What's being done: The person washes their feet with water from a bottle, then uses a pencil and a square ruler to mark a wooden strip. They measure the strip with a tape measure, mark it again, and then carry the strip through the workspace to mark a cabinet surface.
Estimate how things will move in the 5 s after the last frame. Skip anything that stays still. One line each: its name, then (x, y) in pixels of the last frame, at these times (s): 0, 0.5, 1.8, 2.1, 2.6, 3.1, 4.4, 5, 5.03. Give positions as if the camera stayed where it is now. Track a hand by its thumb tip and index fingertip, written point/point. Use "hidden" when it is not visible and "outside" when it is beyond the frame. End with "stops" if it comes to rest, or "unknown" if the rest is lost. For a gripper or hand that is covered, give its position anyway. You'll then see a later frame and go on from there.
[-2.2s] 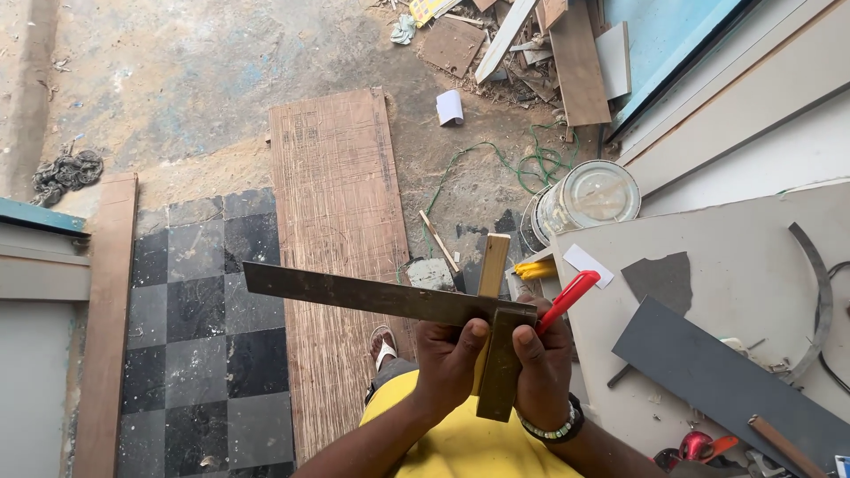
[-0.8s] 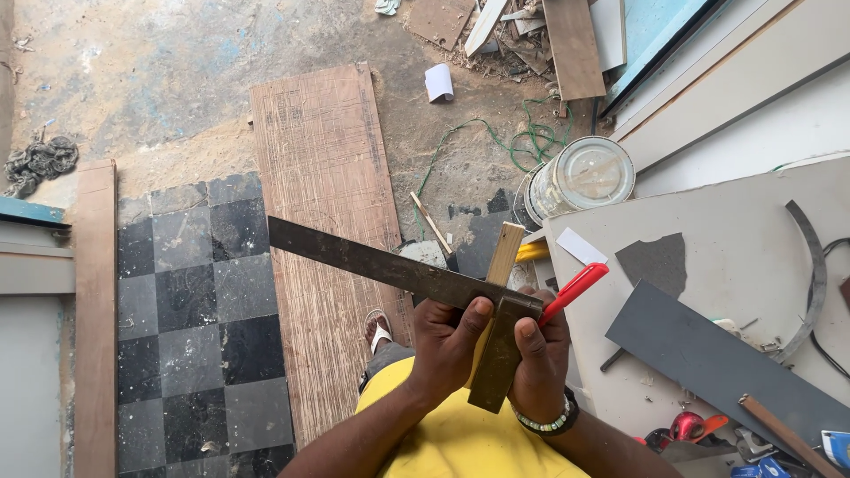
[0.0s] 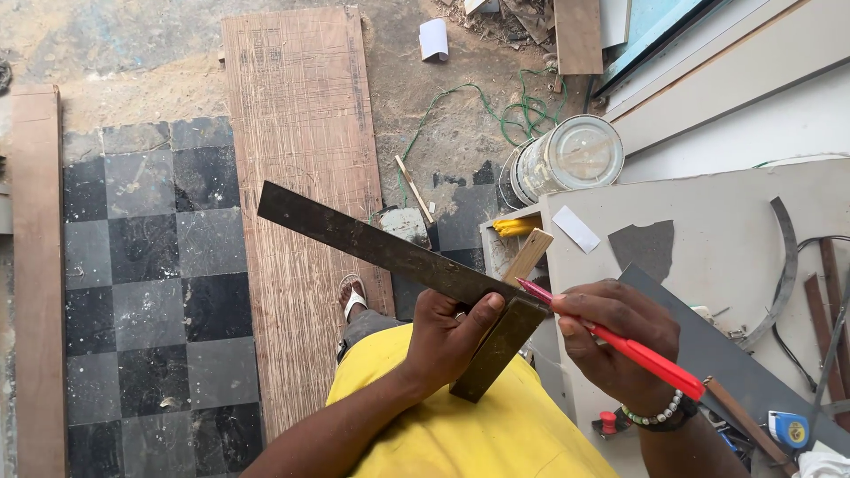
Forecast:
dark metal try square: (436, 272) (427, 272) (534, 212) (591, 205) (541, 215) (426, 277) (517, 208) (488, 212) (488, 213)
thin pale wooden strip: (517, 274) (511, 277) (468, 280) (469, 266) (462, 265) (485, 224) (408, 265) (483, 361) (484, 361)
red pen: (611, 339) (608, 357) (619, 309) (652, 313) (624, 313) (548, 328) (603, 305) (573, 305) (573, 305)
left hand: (496, 298)/(507, 302) (495, 301)/(503, 309) (461, 266)/(484, 265) (463, 283)/(476, 262) (456, 320)/(462, 308) (483, 301)/(487, 270) (466, 292)/(455, 274) (482, 324)/(513, 309) (482, 325)/(512, 310)
right hand: (563, 313)/(568, 297) (558, 332)/(558, 315) (596, 295)/(586, 277) (640, 295)/(631, 275) (608, 298)/(599, 281) (507, 316)/(500, 296) (586, 289)/(570, 270) (563, 285)/(544, 272) (563, 285)/(545, 271)

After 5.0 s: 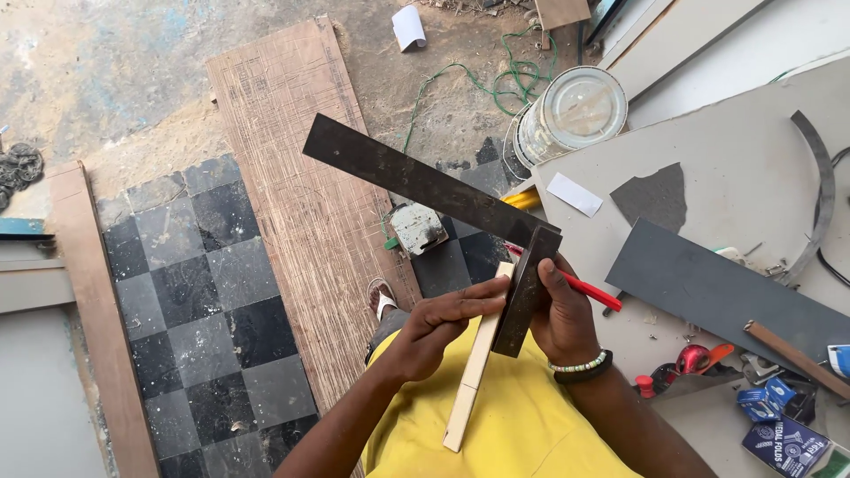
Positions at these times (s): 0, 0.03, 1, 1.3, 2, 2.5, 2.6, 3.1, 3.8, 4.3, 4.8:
dark metal try square: (465, 202) (465, 203) (454, 257) (432, 307) (479, 359) (466, 326) (466, 325) (454, 318) (448, 302) (419, 285) (421, 277)
thin pale wooden strip: (478, 355) (478, 355) (461, 295) (499, 278) (531, 280) (540, 267) (541, 265) (533, 260) (527, 257) (492, 267) (498, 267)
red pen: (568, 279) (568, 279) (577, 304) (562, 325) (551, 315) (560, 316) (560, 315) (556, 312) (551, 312) (562, 319) (575, 328)
left hand: (472, 318)/(499, 297) (472, 319)/(498, 299) (446, 293)/(463, 279) (482, 318)/(490, 301) (514, 331)/(503, 297) (516, 310)/(510, 281) (517, 308)/(511, 280) (510, 303)/(506, 276) (509, 302)/(506, 276) (477, 295)/(482, 290) (484, 294)/(489, 288)
right hand: (553, 261)/(535, 251) (553, 261)/(535, 250) (551, 293)/(533, 275) (524, 322)/(511, 302) (543, 314)/(518, 291) (549, 304)/(518, 280) (549, 303)/(518, 279) (544, 298)/(514, 276) (536, 299)/(513, 273) (550, 291)/(513, 275) (538, 308)/(536, 292)

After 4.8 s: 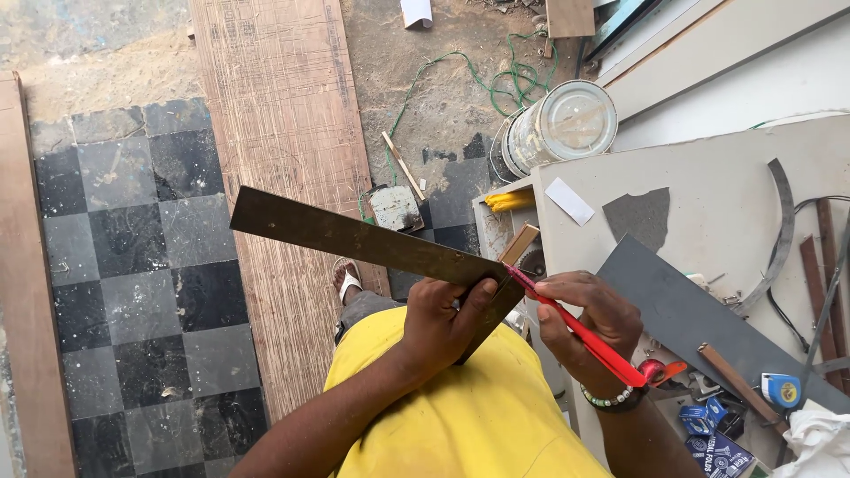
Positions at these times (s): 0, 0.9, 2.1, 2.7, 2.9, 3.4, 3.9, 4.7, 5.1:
dark metal try square: (425, 258) (425, 260) (714, 232) (735, 266) stops
thin pale wooden strip: (509, 258) (511, 257) (460, 271) (483, 290) (478, 304) (478, 312) (480, 314) (480, 318) (489, 302)
red pen: (579, 328) (592, 323) (732, 329) (771, 372) (764, 340) (559, 325) (555, 337) (553, 342) (549, 335)
left hand: (492, 283)/(495, 278) (494, 285)/(496, 280) (460, 247)/(491, 261) (482, 287)/(487, 296) (479, 308)/(477, 306) (478, 314)/(479, 316) (478, 317)/(479, 316) (479, 321)/(478, 321) (483, 308)/(479, 328)
right hand: (543, 304)/(545, 288) (553, 303)/(551, 290) (730, 299)/(711, 289) (771, 336)/(756, 342) (777, 336)/(748, 309) (508, 319)/(515, 314) (506, 324)/(512, 318) (506, 329)/(513, 324) (517, 301)/(514, 282)

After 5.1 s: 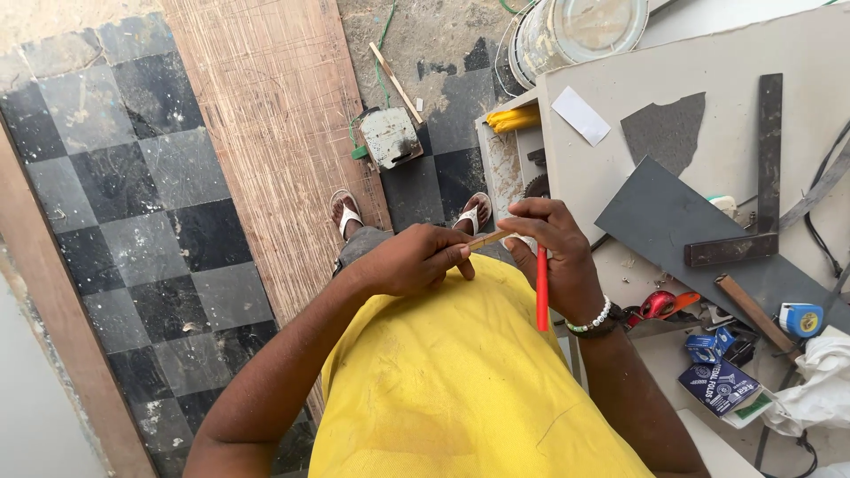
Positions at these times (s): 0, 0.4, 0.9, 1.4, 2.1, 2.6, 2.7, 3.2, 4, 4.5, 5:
thin pale wooden strip: (475, 243) (469, 241) (493, 238) (493, 243) (500, 251) (543, 228) (575, 234) (607, 220) (335, 204) (350, 176) (254, 2)
red pen: (542, 279) (575, 263) (573, 279) (560, 291) (564, 297) hidden hidden hidden hidden hidden hidden
left hand: (469, 250)/(466, 271) (438, 266)/(445, 248) (461, 254)/(474, 231) (456, 264)/(477, 237) (462, 268)/(484, 244) (505, 239)/(508, 229) (536, 239)/(538, 233) (568, 233)/(565, 225) (323, 170)/(329, 170) (352, 141)/(364, 142) outside
right hand: (506, 242)/(503, 220) (533, 228)/(534, 217) (540, 246)/(524, 257) (493, 267)/(508, 263) (502, 277)/(515, 272) outside outside outside (795, 318)/(816, 326) (347, 236)/(349, 216) (320, 15)/(326, 4)

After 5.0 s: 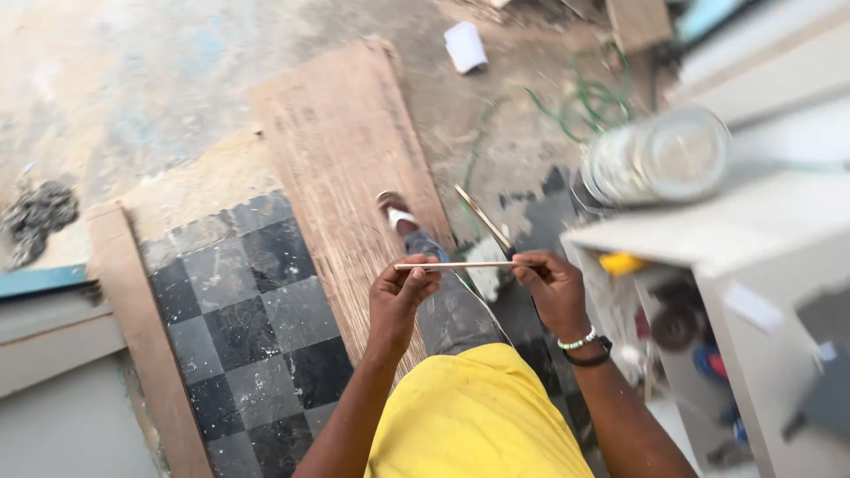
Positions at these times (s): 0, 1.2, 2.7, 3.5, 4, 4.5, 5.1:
thin pale wooden strip: (460, 266) outside outside outside outside outside outside
left hand: (419, 270)/(422, 259) outside outside outside outside outside outside
right hand: (516, 270)/(517, 257) outside outside outside outside outside outside

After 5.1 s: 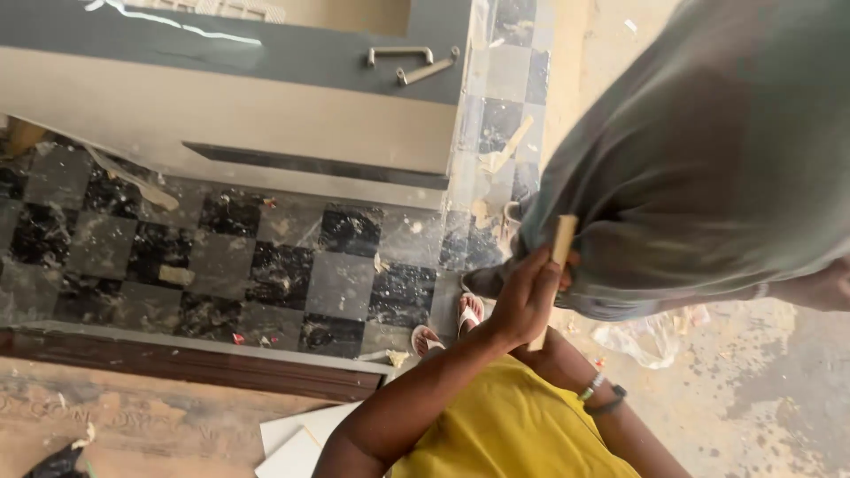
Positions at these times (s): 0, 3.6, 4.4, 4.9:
thin pale wooden strip: (554, 270) (172, 112) (168, 27) (26, 69)
left hand: (542, 268)/(557, 258) (170, 113)/(185, 108) (172, 58)/(175, 55) (11, 88)/(33, 99)
right hand: (511, 350)/(515, 331) (285, 71)/(281, 68) (159, 1)/outside (448, 46)/(451, 60)

